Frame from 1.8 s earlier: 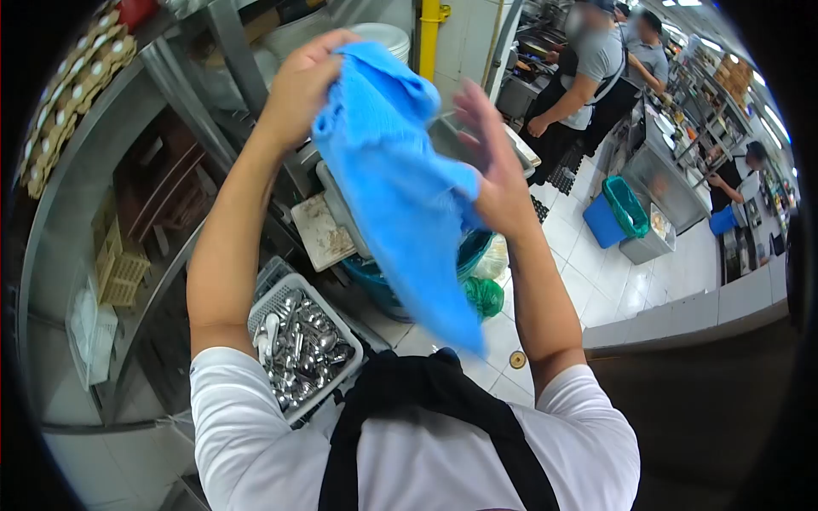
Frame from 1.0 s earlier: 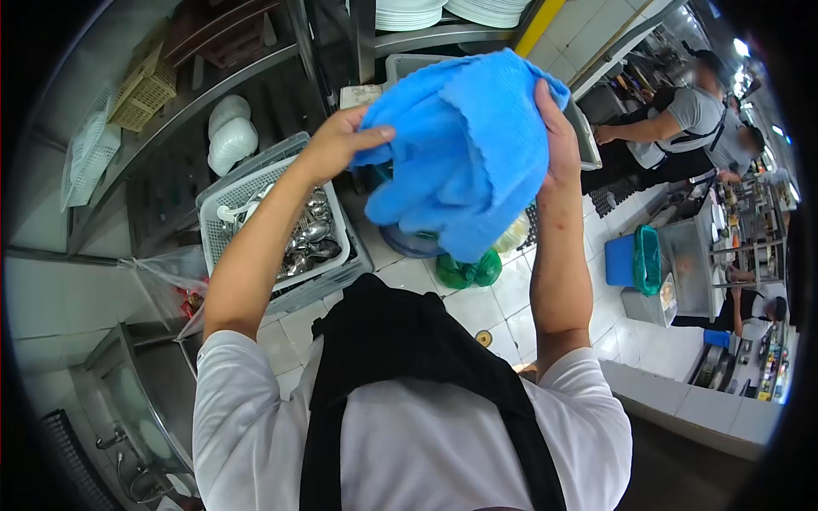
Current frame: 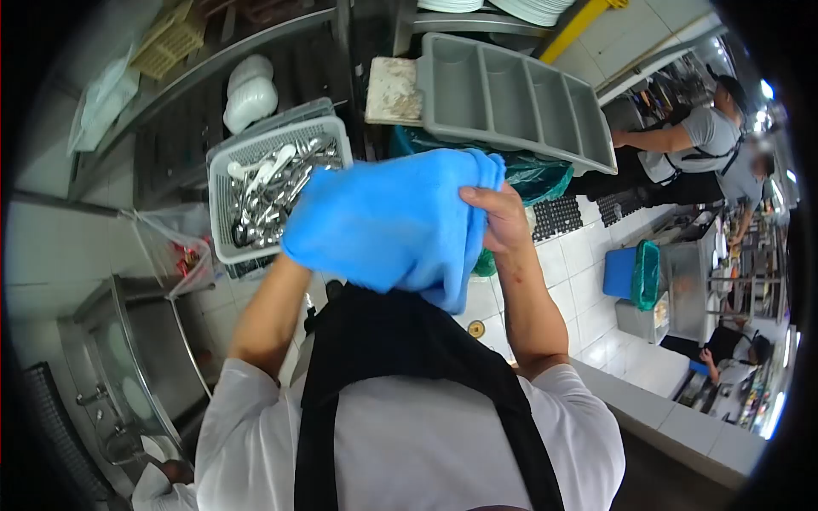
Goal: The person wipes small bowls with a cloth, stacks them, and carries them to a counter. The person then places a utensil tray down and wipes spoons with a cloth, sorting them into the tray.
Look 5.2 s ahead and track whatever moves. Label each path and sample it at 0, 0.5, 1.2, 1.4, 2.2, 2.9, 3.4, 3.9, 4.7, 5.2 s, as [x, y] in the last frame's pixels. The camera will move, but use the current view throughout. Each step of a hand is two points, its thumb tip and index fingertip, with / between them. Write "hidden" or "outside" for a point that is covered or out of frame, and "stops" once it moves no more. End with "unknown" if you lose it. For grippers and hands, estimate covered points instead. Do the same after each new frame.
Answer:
blue cloth: [396, 224] [353, 197] [425, 271] [420, 332] [459, 280] [433, 276] [413, 258] [394, 241] [355, 169] [359, 188]
white perforated basket of cutlery: [275, 189] [275, 189] [275, 189] [281, 191] [291, 197] [287, 204] [284, 208] stops
white soup spoon: hidden hidden hidden hidden hidden hidden hidden hidden [270, 176] [255, 196]
white soup spoon: hidden hidden hidden hidden hidden hidden hidden hidden [270, 179] [253, 198]
left hand: [341, 165]/[369, 161] [279, 166]/[292, 147] [347, 134]/[347, 136] [367, 191]/[351, 190] [328, 250]/[331, 235] [286, 276]/[296, 263] [275, 284]/[284, 273] [276, 176]/[286, 160] [262, 180]/[267, 168] [269, 189]/[276, 187]
right hand: [466, 188]/[445, 161] [455, 206]/[445, 175] [506, 250]/[508, 239] [450, 296]/[450, 284] [408, 299]/[396, 288] [389, 300]/[372, 289] [370, 286]/[351, 274] [373, 266]/[356, 242] [346, 187]/[333, 147] [330, 198]/[329, 182]

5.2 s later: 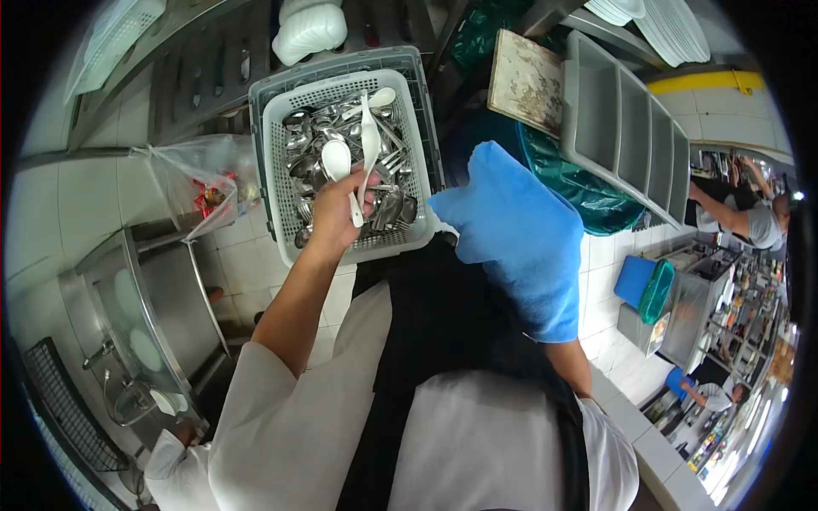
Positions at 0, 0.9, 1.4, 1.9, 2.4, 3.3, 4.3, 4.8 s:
blue cloth: [521, 236] [645, 302] [675, 294] [667, 278] [650, 268] [661, 295] [650, 268] [651, 282]
white soup spoon: [369, 138] [619, 227] [678, 237] [670, 163] stops
white soup spoon: [341, 172] [549, 235] [578, 243] [589, 236] [604, 227] [655, 219] [668, 182] [668, 182]
white soup spoon: [339, 175] [554, 240] [586, 248] [591, 240] [595, 243] [594, 236] [620, 224] [635, 207]
left hand: [364, 169]/[370, 164] [605, 272]/[600, 264] [625, 273]/[618, 274] [633, 268]/[629, 262] [632, 272]/[632, 264] [635, 264]/[628, 266] [635, 269]/[628, 275] [633, 261]/[629, 260]
right hand: [481, 234]/[482, 213] [627, 297]/[641, 279] [673, 279]/[678, 274] [662, 265]/[668, 255] [623, 271]/[631, 252] [654, 284]/[661, 274] [650, 244]/[652, 241] [652, 263]/[658, 255]

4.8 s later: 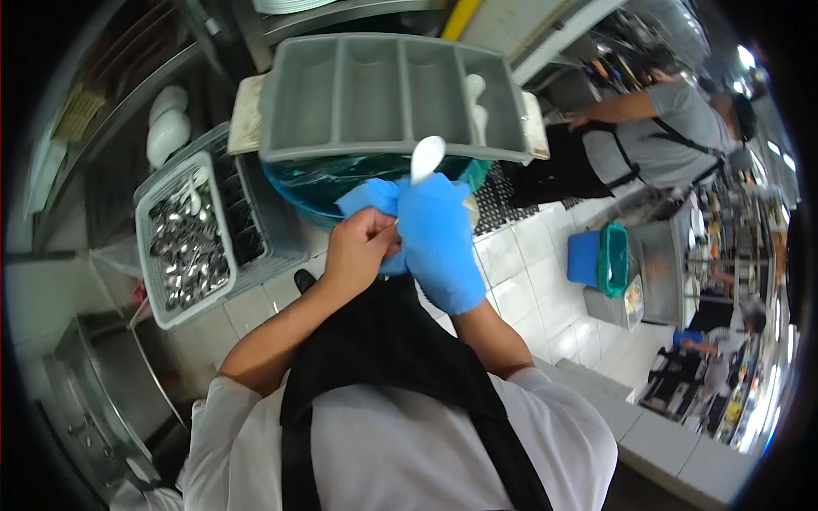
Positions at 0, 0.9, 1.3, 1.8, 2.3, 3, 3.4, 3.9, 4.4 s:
blue cloth: [435, 239] [398, 261] [337, 286] [296, 265] [308, 264] [280, 223] [364, 216] [400, 244] [487, 190]
white soup spoon: [424, 164] hidden hidden hidden hidden [482, 127] stops
white soup spoon: hidden hidden hidden hidden [175, 196] [245, 212] [310, 199] [402, 164] [487, 113]
white soup spoon: hidden hidden hidden hidden [172, 200] [225, 221] [287, 208] [339, 195] [384, 185]
left hand: [398, 225]/[397, 227] [190, 206]/[188, 200] [188, 192]/[191, 187] [193, 187]/[191, 179] [172, 208]/[167, 206] [236, 235]/[244, 233] [301, 228]/[302, 227] [355, 216]/[350, 216] [374, 206]/[397, 203]
right hand: [417, 213]/[423, 198] [391, 245]/[401, 227] [319, 280]/[329, 261] [275, 260]/[285, 240] [283, 267]/[292, 245] [248, 269]/[249, 245] [313, 238]/[319, 229] [353, 238]/[379, 218] [455, 170]/[471, 156]

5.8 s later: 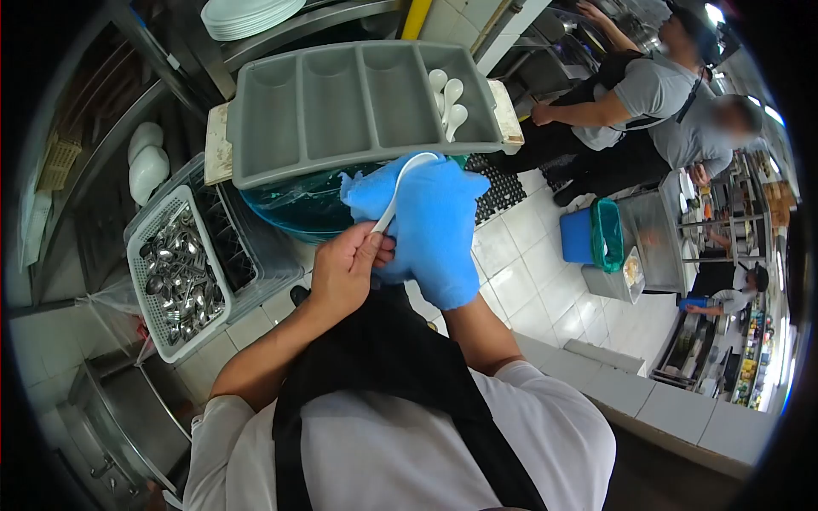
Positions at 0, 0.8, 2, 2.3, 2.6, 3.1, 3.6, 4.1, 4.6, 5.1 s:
blue cloth: [428, 224] [468, 199] [230, 267] [142, 251] [139, 281] [210, 225] [233, 216] [291, 252] [323, 282] [413, 284]
white soup spoon: [399, 189] [458, 124] hidden hidden hidden hidden hidden hidden hidden hidden
small steel ladle: hidden hidden [127, 276] [120, 261] [136, 241] [173, 229] [235, 196] [249, 282] [274, 218] [413, 155]
left hand: [380, 231]/[389, 229] [387, 258]/[382, 257] [112, 278]/[108, 267] [92, 264]/[86, 257] [97, 243]/[93, 236] [119, 212]/[118, 204] [266, 320]/[249, 274] [160, 197]/[188, 243] [171, 223]/[222, 247] [400, 282]/[395, 270]
right hand: [400, 210]/[408, 206] [451, 176]/[459, 163] [233, 269]/[239, 263] [133, 266]/[137, 259] [129, 275]/[129, 267] [200, 233]/[203, 223] [224, 208]/[226, 205] [240, 247]/[263, 235] [292, 272]/[293, 229] [371, 265]/[379, 224]

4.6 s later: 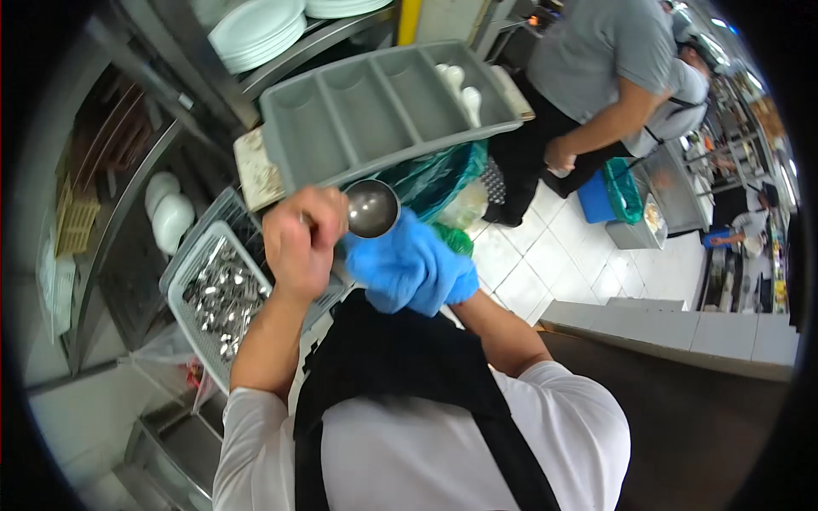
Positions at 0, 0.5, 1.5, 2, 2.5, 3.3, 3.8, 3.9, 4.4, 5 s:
blue cloth: [409, 266] [489, 249] [413, 246] [327, 318] [306, 296] [255, 229] [246, 293] [300, 287] [298, 263] [317, 261]
small steel ladle: [360, 211] [455, 142] [469, 92] stops
small steel ladle: hidden hidden [185, 295] [188, 291] [163, 297] [228, 258] [227, 269] [214, 266] [255, 299] [264, 224]
left hand: [287, 214]/[329, 237] [482, 247]/[477, 236] [185, 300]/[178, 295] [183, 290]/[183, 289] [157, 300]/[153, 298] [203, 255]/[189, 248] [328, 260]/[297, 254] [261, 278]/[253, 276] [135, 257]/[179, 281] [335, 353]/[320, 316]
right hand: [378, 262]/[370, 223] [449, 241]/[447, 204] [403, 220]/[402, 212] [309, 269]/[313, 265] [267, 274]/[271, 272] [232, 229]/[237, 229] [244, 289]/[248, 277] [254, 290]/[256, 276] [262, 277]/[253, 259] [277, 259]/[284, 258]

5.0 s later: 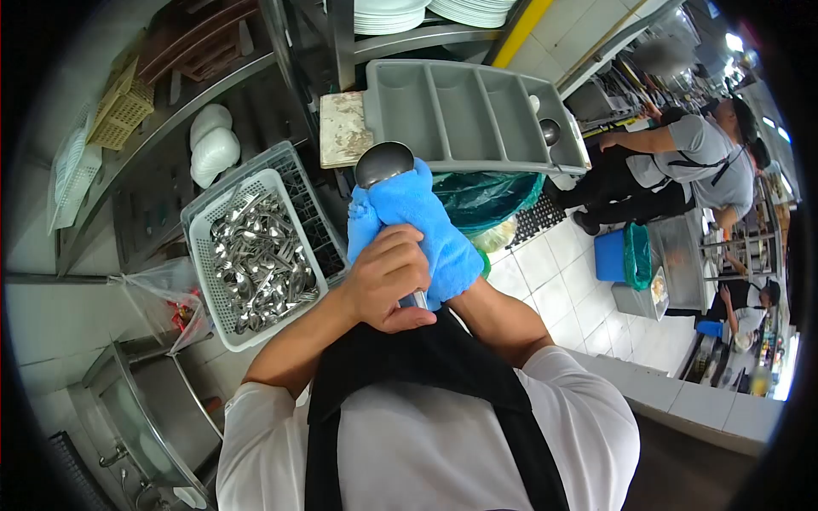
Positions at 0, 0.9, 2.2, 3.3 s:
blue cloth: [419, 230] [582, 210] [415, 260] [398, 243]
small steel ladle: [387, 176] [566, 141] hidden hidden
small steel ladle: hidden hidden [256, 303] [218, 286]
left hand: [433, 316]/[417, 280] [431, 252]/[415, 213] [260, 299]/[260, 301] [197, 276]/[196, 269]
right hand: [378, 215]/[386, 217] [575, 166]/[575, 174] [394, 266]/[388, 227] [383, 245]/[355, 206]

